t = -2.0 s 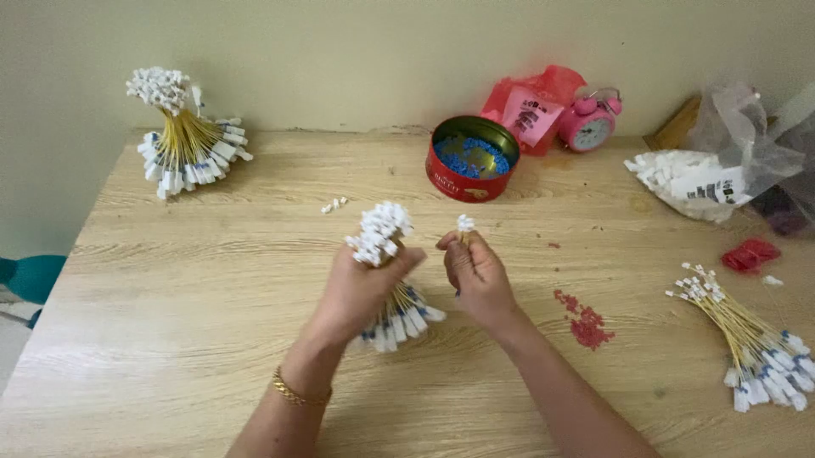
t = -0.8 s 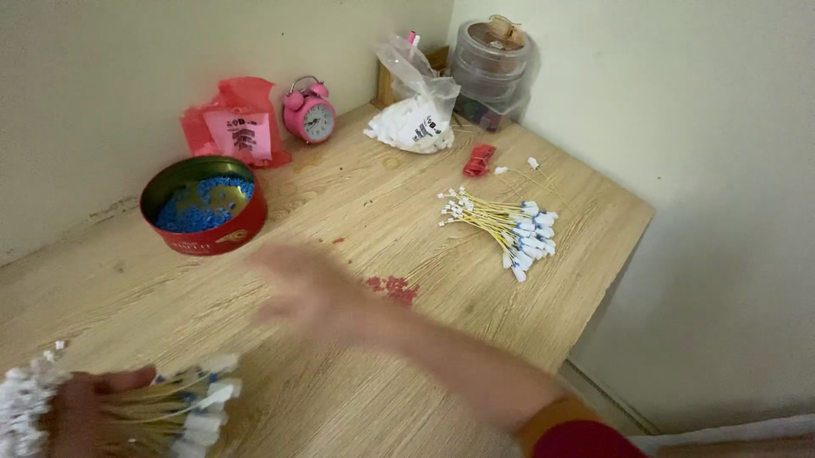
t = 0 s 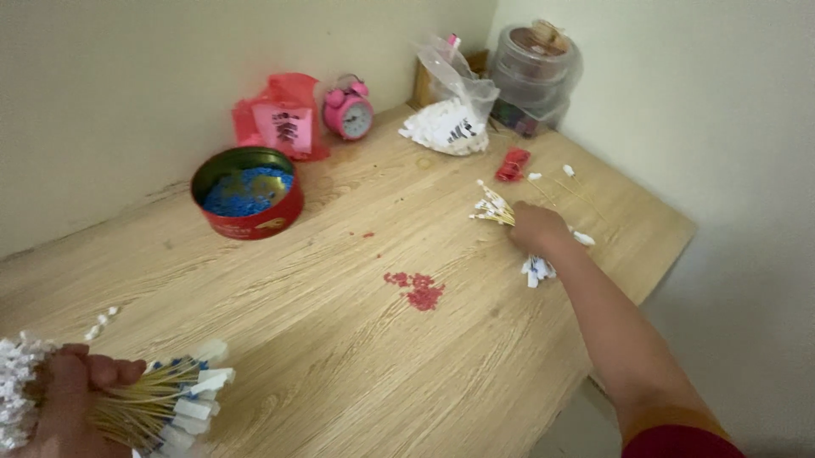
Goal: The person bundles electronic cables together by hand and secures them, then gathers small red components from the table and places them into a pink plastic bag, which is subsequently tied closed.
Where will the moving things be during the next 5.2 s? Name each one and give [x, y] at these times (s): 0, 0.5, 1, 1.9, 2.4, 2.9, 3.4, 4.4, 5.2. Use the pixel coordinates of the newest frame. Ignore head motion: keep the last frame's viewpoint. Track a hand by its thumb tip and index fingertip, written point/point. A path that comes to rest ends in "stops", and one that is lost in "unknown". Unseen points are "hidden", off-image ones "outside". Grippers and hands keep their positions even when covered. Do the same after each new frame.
large bundle of yellow cables with white connectors: [112, 399] outside outside outside outside [3, 457] [55, 436] [77, 429] [134, 414]
loose bunch of yellow cables with white connectors: [525, 232] [385, 233] [243, 329] [233, 287] [239, 287] [235, 338] [208, 346] [223, 329] [203, 353]
left hand: [47, 359]/[82, 363] outside outside outside outside outside [31, 377]/[59, 386] [77, 374]/[99, 364] [115, 357]/[141, 369]
right hand: [516, 228]/[521, 219] [376, 241]/[378, 208] [217, 348]/[207, 292] [221, 242]/[215, 252] [212, 265]/[205, 264] [207, 326]/[218, 350] [169, 325]/[187, 350] [206, 329]/[216, 305] [144, 357]/[177, 343]

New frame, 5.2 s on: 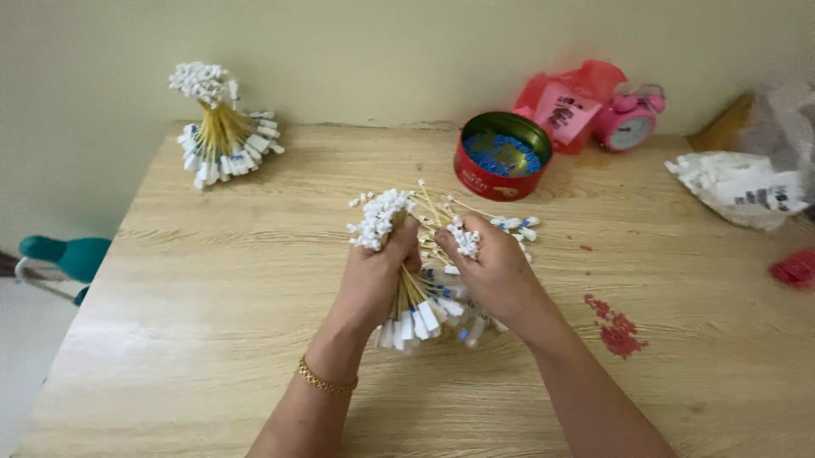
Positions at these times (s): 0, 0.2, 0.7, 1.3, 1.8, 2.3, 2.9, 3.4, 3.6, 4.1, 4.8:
large bundle of yellow cables with white connectors: [402, 274] [401, 276] [405, 276] [411, 278] [431, 288] [429, 282] [429, 301] [356, 300] [352, 305] [354, 304] [362, 304]
loose bunch of yellow cables with white connectors: [469, 261] [449, 266] [472, 258] [470, 259] [475, 243] [486, 245] [490, 227] [490, 227] [463, 250] [475, 217] [509, 207]
left hand: [413, 225]/[420, 244] [411, 224]/[420, 235] [421, 227]/[427, 245] [424, 232]/[430, 249] [470, 267]/[469, 243] [462, 269]/[459, 258] [445, 257]/[451, 266] [352, 248]/[361, 250] [344, 254]/[353, 255] [350, 255]/[359, 256] [358, 255]/[366, 254]
right hand: [435, 238]/[450, 241] [399, 277]/[425, 258] [452, 237]/[453, 213] [440, 248]/[436, 232] [456, 221]/[449, 213] [465, 235]/[450, 212] [437, 261]/[424, 204] [456, 194]/[466, 168] [435, 243]/[469, 190] [465, 190]/[467, 206] [493, 179]/[476, 185]

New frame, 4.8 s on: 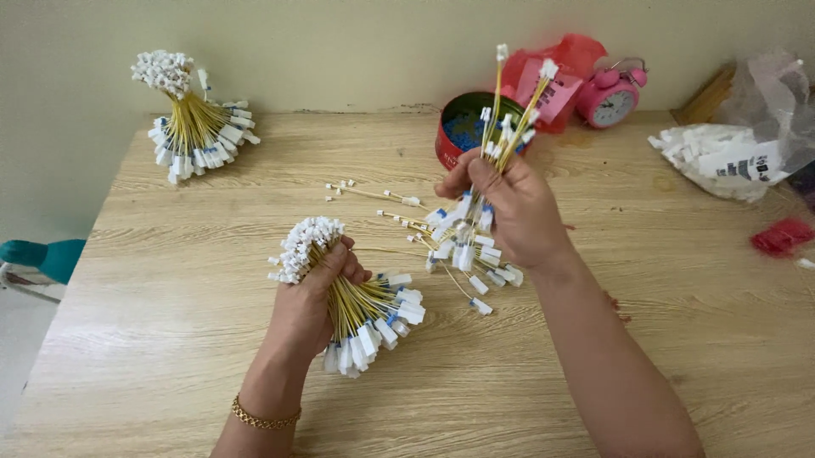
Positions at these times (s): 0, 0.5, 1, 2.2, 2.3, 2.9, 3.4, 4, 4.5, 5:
large bundle of yellow cables with white connectors: [346, 295] [352, 297] [326, 278] [362, 255] [400, 270] [366, 265] [376, 268] [417, 276] [416, 279] [203, 283]
loose bunch of yellow cables with white connectors: [484, 191] [459, 227] [447, 232] [437, 258] [443, 270] [448, 252] [445, 250] [462, 238] [470, 243] [419, 260]
left hand: [341, 246]/[350, 245] [347, 247]/[356, 245] [327, 226]/[337, 224] [398, 211]/[401, 228] [425, 236]/[427, 242] [397, 225]/[399, 236] [404, 231]/[408, 247] [436, 246]/[442, 224] [442, 256]/[430, 227] [172, 233]/[186, 243]
right hand: [475, 163]/[458, 170] [451, 193]/[434, 201] [438, 211]/[421, 204] [423, 254]/[414, 243] [425, 267]/[420, 248] [441, 249]/[437, 237] [455, 242]/[440, 234] [440, 212]/[417, 210] [446, 222]/[419, 195] [395, 213]/[394, 199]

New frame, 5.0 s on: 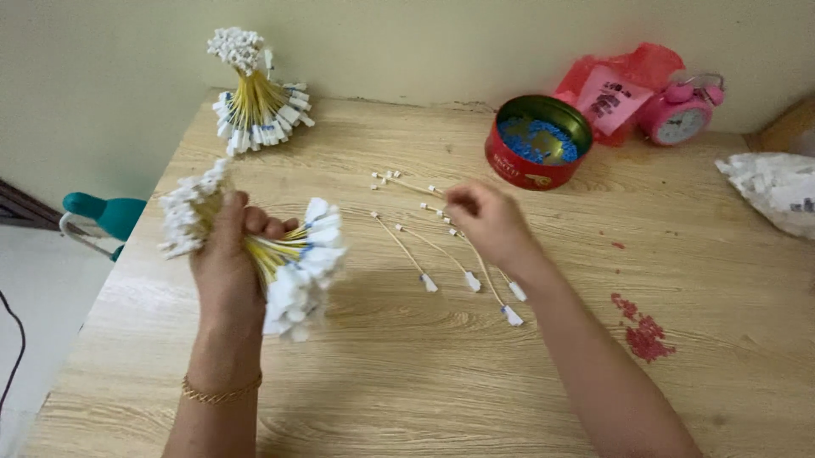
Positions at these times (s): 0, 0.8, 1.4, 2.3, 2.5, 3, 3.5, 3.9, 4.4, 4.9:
large bundle of yellow cables with white connectors: [259, 249] [271, 263] [272, 268] [295, 272] [297, 273] [312, 272] [386, 274] [409, 283] [402, 236] [428, 242]
loose bunch of yellow cables with white connectors: [465, 254] [470, 240] [477, 220] [495, 260] [504, 264] [524, 208] [497, 235] [493, 236] [500, 228] [471, 221]
left hand: [236, 197]/[247, 208] [251, 211]/[266, 213] [256, 219]/[269, 221] [280, 223]/[293, 224] [280, 222]/[293, 223] [302, 220]/[312, 223] [385, 220]/[395, 225] [423, 236]/[428, 255] [424, 200]/[432, 212] [449, 202]/[451, 201]
right hand: [447, 203]/[446, 189] [380, 226]/[398, 232] [405, 160]/[409, 177] [463, 267]/[489, 235] [477, 259]/[495, 256] [505, 199]/[495, 197] [482, 214]/[478, 210] [478, 208]/[474, 205] [469, 233]/[462, 220] [466, 225]/[456, 214]

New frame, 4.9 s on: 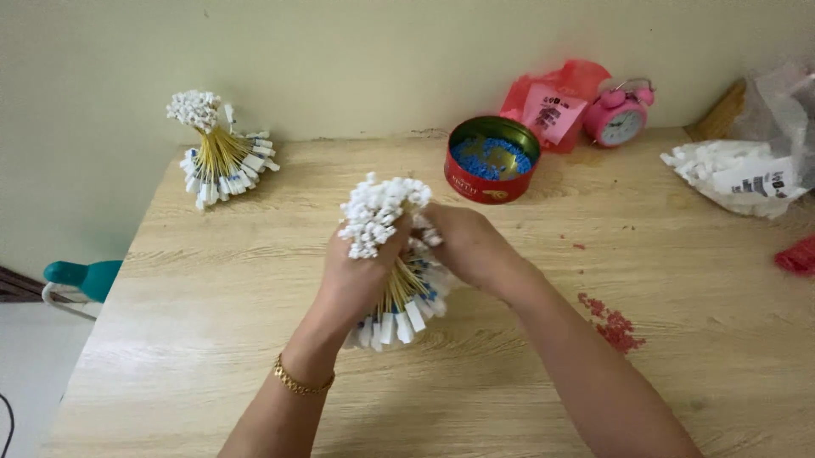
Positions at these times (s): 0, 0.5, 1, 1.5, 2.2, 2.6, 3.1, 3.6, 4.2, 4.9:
large bundle of yellow cables with white connectors: [392, 265] [421, 272] [425, 266] [416, 269] [428, 279] [427, 286] [427, 295] [344, 238] [286, 238] [365, 253]
loose bunch of yellow cables with white connectors: [433, 239] [461, 230] hidden hidden hidden hidden hidden hidden hidden hidden
left hand: [407, 225]/[410, 223] [437, 244]/[443, 231] [432, 245]/[439, 225] [428, 239]/[431, 220] [449, 272]/[449, 250] [440, 244]/[445, 248] [431, 248]/[434, 229] [313, 196]/[322, 202] [252, 189]/[274, 208] [359, 227]/[359, 232]
right hand: [430, 243]/[420, 234] [440, 213]/[435, 198] [444, 247]/[434, 220] [436, 213]/[425, 205] [447, 230]/[449, 180] [523, 143]/[520, 98] [367, 262]/[365, 227] [595, 170]/[565, 134] [558, 168]/[566, 139] [691, 190]/[695, 189]

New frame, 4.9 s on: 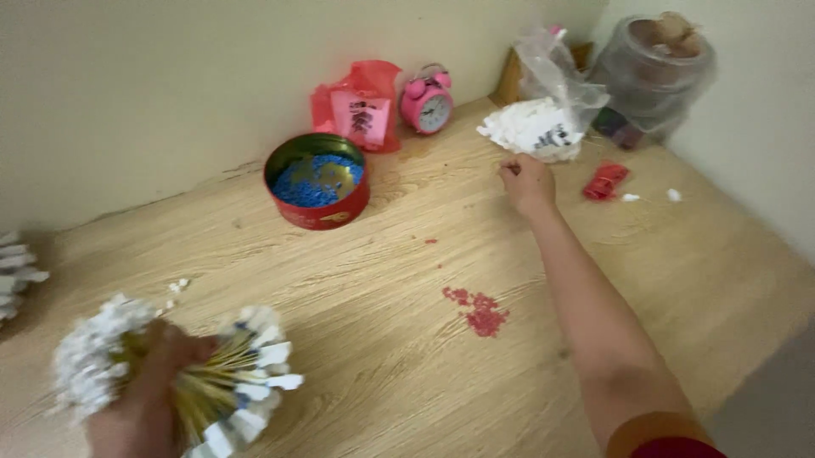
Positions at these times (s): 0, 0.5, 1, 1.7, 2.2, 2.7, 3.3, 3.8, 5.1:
large bundle of yellow cables with white connectors: [178, 379] [242, 371] [241, 387] [249, 405] [222, 397] [233, 404] [199, 398] [209, 395] [275, 413]
thin rubber band: hidden hidden [342, 248] hidden hidden [202, 399] [245, 404] [274, 408] hidden
left hand: [154, 355]/[162, 356] [213, 396]/[221, 385] [254, 350]/[248, 309] [258, 359]/[260, 358] [279, 356]/[267, 355] [253, 353]/[251, 335] [266, 383]/[255, 356] [278, 378]/[256, 354] [265, 393]/[245, 396]
right hand: [501, 169]/[504, 166] [388, 184]/[390, 182] [340, 243]/[348, 252] [300, 327]/[308, 359] [295, 369]/[248, 343] [309, 453]/[265, 455] [257, 358]/[230, 302] [242, 439]/[230, 344] [261, 370]/[240, 337]

